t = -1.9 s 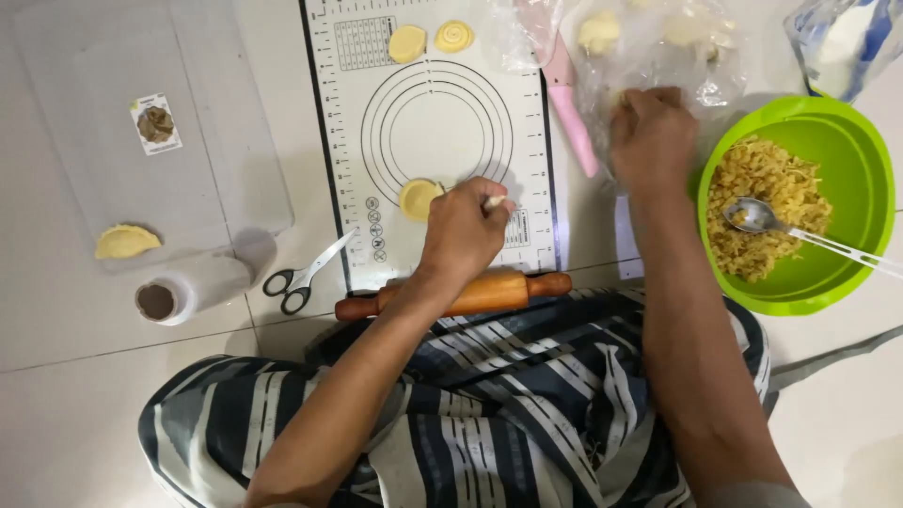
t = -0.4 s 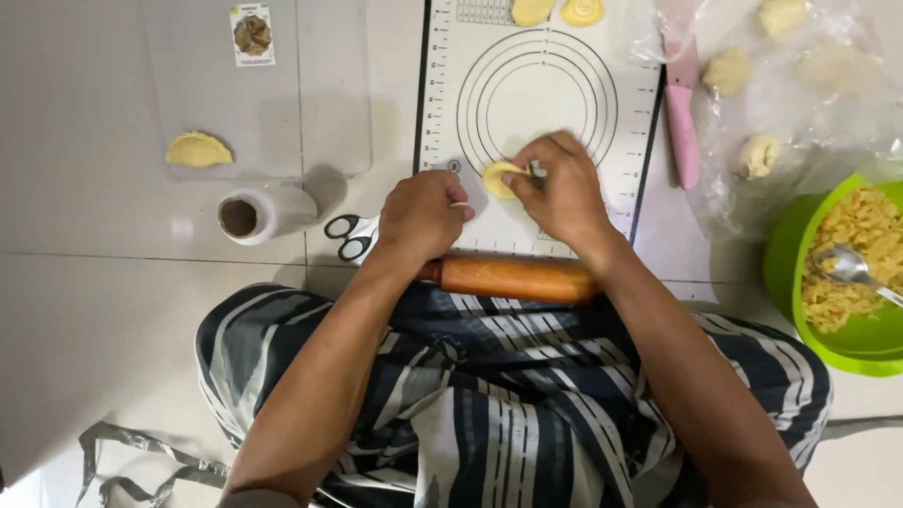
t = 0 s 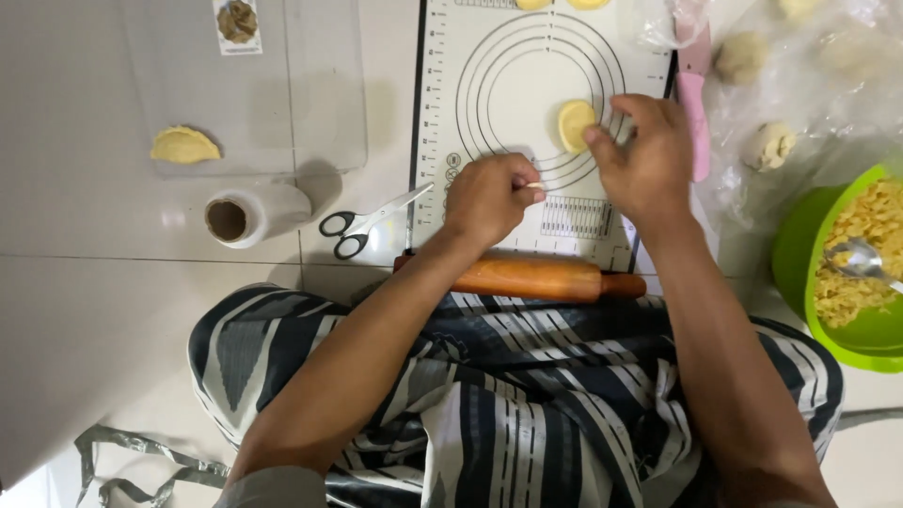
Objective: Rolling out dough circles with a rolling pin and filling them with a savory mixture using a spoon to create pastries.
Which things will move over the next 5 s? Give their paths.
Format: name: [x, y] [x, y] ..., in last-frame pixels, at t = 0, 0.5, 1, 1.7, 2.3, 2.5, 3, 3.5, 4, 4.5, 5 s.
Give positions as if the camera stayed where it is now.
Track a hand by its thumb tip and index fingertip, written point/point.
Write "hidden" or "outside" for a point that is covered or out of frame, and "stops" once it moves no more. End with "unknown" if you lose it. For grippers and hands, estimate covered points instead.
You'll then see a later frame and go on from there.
wooden rolling pin: [522, 278] [520, 240] [530, 160] [538, 220] [547, 267] [547, 272] [548, 191] [539, 210] [542, 203] [537, 239] [535, 229]
small white dough piece: [535, 185] [537, 187] [537, 187] [537, 187] [534, 197] [533, 200] hidden hidden hidden [529, 217] [529, 217]
left hand: [536, 196]/[535, 185] [506, 143]/[499, 151] [535, 97]/[510, 100] [513, 179]/[501, 175] [541, 195]/[537, 187] [523, 194]/[511, 191] [541, 123]/[521, 111] [523, 157]/[513, 110] [503, 144]/[489, 105] [513, 218]/[509, 169] [521, 177]/[513, 160]
right hand: [589, 133]/[613, 110] [551, 276]/[554, 229] [548, 184]/[582, 152] [542, 249]/[574, 209] [564, 286]/[554, 244] [578, 297]/[568, 249] [571, 205]/[599, 181] [557, 218]/[581, 180] [570, 178]/[586, 152] [569, 251]/[589, 213] [541, 270]/[579, 232]

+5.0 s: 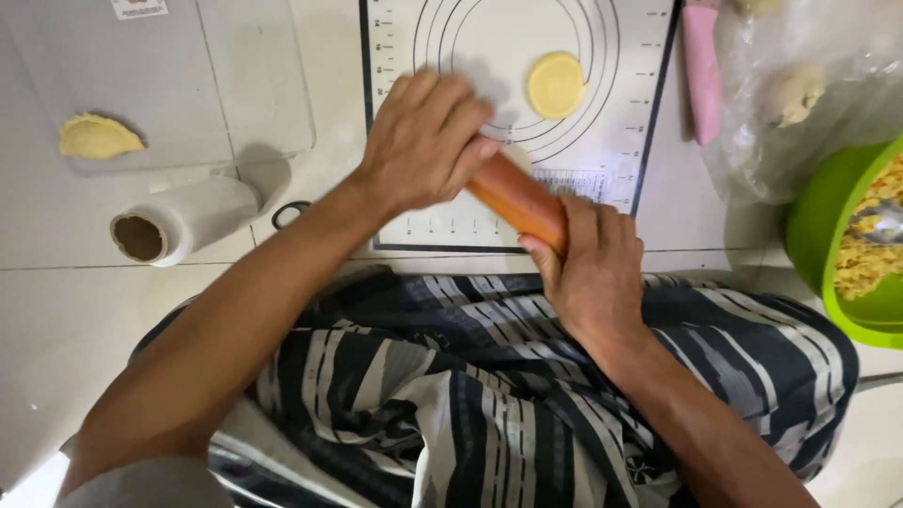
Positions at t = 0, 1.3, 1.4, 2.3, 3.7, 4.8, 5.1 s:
wooden rolling pin: [514, 195] [517, 187] [521, 164] [514, 217] stops
yellow dough disc: [556, 85] [556, 85] [556, 85] [545, 79] [525, 93] [514, 80] [514, 80]
left hand: [497, 132]/[486, 111] [470, 172]/[450, 104] [477, 128]/[451, 57] [492, 152]/[498, 134] [524, 127]/[540, 74] [459, 151]/[466, 125] [491, 167]/[505, 164]
right hand: [521, 239]/[564, 196] [542, 202]/[572, 142] [561, 147]/[593, 82] [563, 96]/[576, 75] [563, 132]/[580, 78] [522, 169]/[521, 165] [519, 177]/[519, 171]

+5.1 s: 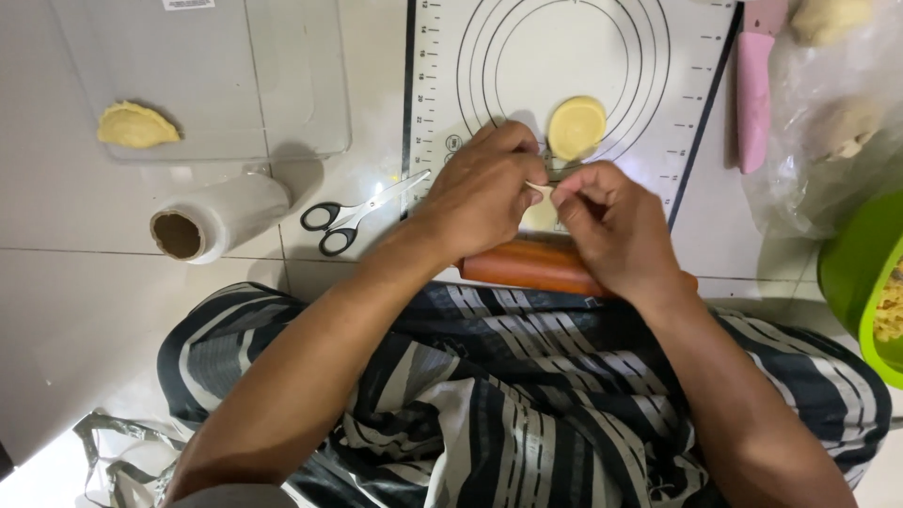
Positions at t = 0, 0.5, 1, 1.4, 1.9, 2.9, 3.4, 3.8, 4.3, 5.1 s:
wooden rolling pin: [546, 268] [546, 268] [546, 268] [546, 268] [547, 257] [576, 185] [581, 189] [590, 254] [615, 278] [613, 284]
yellow dough disc: [576, 128] [576, 128] [578, 114] [577, 133] [564, 163] [564, 163] [564, 163] [564, 163] [561, 173] [561, 172]
small white dough piece: [540, 202] [569, 148] [573, 131] [567, 137] hidden hidden hidden hidden hidden hidden
left hand: [532, 192]/[545, 189] [551, 145]/[560, 121] [548, 129]/[560, 104] [536, 108]/[534, 96] [491, 168]/[498, 175] [538, 177]/[518, 139] [517, 150]/[523, 85] [546, 143]/[554, 98] [538, 149]/[554, 118] [541, 156]/[531, 147]
right hand: [559, 203]/[559, 196] [594, 143]/[596, 140] [594, 125]/[606, 108] [587, 137]/[602, 127] [572, 309]/[567, 232] [588, 167]/[607, 124] [577, 189]/[602, 140] [619, 260]/[596, 209] [625, 284]/[602, 231] [624, 283]/[600, 237]

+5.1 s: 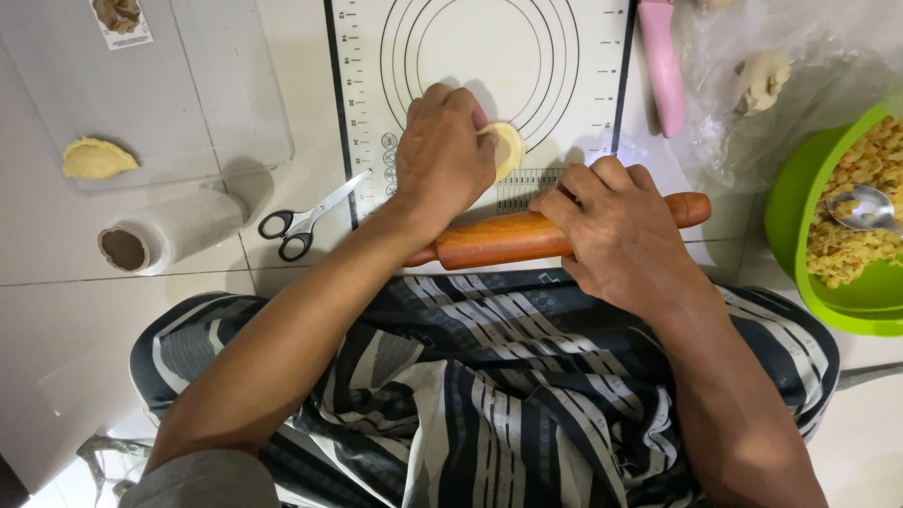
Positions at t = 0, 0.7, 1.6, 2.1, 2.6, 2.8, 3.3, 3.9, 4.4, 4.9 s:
wooden rolling pin: [539, 236] [542, 235] [525, 124] [523, 137] [524, 178] [517, 147] [522, 141] [508, 153] [509, 132] [522, 114]
left hand: [485, 140]/[475, 132] [502, 150]/[497, 134] [472, 88]/[444, 74] [472, 136]/[459, 79] [477, 189]/[477, 132] [466, 129]/[463, 75] [461, 130]/[453, 66] [456, 164]/[448, 97] [459, 97]/[451, 25] [465, 70]/[441, 15]
right hand: [573, 247]/[540, 203] [573, 246]/[542, 202] [548, 92]/[561, 87] [553, 114]/[550, 79] [531, 204]/[550, 147] [524, 176]/[553, 116] [562, 111]/[563, 63] [539, 152]/[542, 101] [542, 122]/[551, 63] [559, 69]/[562, 20]

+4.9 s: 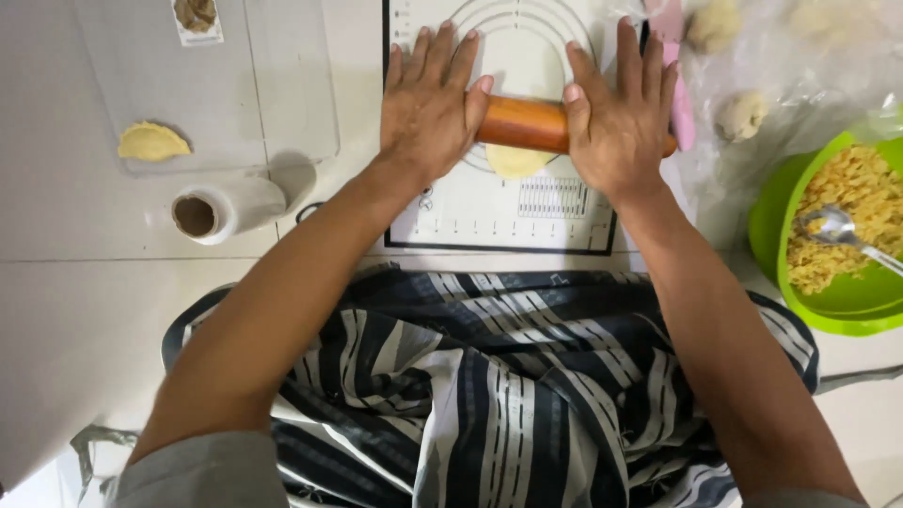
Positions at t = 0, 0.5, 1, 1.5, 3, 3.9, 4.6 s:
wooden rolling pin: [533, 124] [525, 186] [547, 140] [539, 155] [533, 162] [540, 124] [555, 109]
left hand: [486, 80]/[467, 34] [473, 190]/[493, 143] [560, 48]/[582, 7] [511, 111]/[525, 57] [472, 189]/[457, 135] [501, 177]/[455, 106] [525, 99]/[496, 29]
right hand: [569, 85]/[573, 45] [536, 208]/[547, 168] [594, 145]/[623, 105] [546, 195]/[574, 176] [544, 190]/[546, 137] [559, 104]/[566, 49] [582, 74]/[600, 24]

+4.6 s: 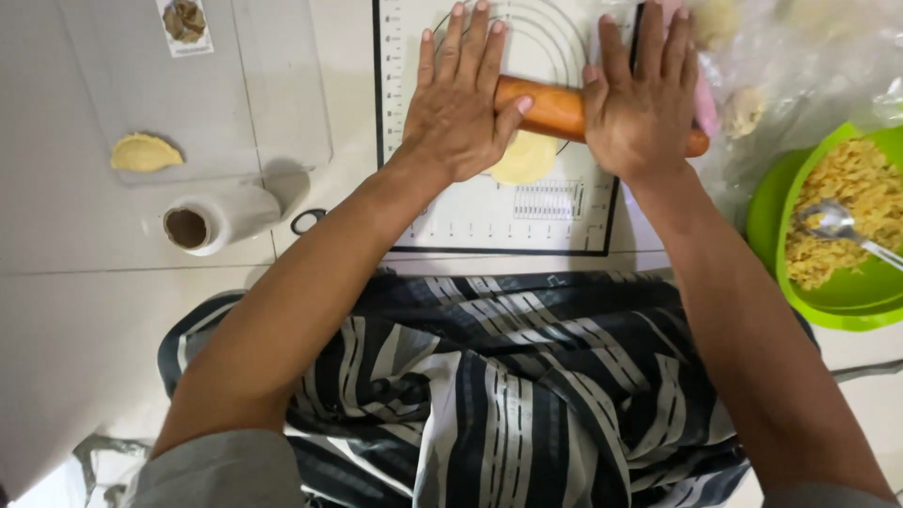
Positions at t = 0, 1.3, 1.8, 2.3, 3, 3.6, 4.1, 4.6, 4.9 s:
wooden rolling pin: [562, 113] [536, 187] [547, 278] [583, 326] stops
yellow dough disc: [521, 147] [521, 147] [520, 138] [504, 149] [561, 176] [570, 197] [645, 218] [753, 209] [733, 186]
green bowl of filling: [849, 226] [849, 226] [849, 226] [849, 226] outside [866, 208] [810, 215] stops
metal spoon: [861, 240] [861, 240] [861, 240] [861, 240] [861, 240] [861, 240] [820, 231] [771, 240] [830, 245]
left hand: [529, 99]/[497, 27] [496, 237]/[471, 168] [509, 262]/[496, 240] [478, 137]/[500, 165] [480, 111]/[578, 98] [544, 126]/[580, 144] [589, 131]/[657, 142] [688, 159]/[732, 139] [673, 214]/[703, 109]
right hand: [586, 70]/[604, 17] [563, 185]/[557, 161] [541, 124]/[549, 110] [527, 147]/[524, 142] [788, 162]/[852, 130] [692, 220]/[714, 205] [728, 214]/[716, 199] [826, 260]/[820, 254] outside

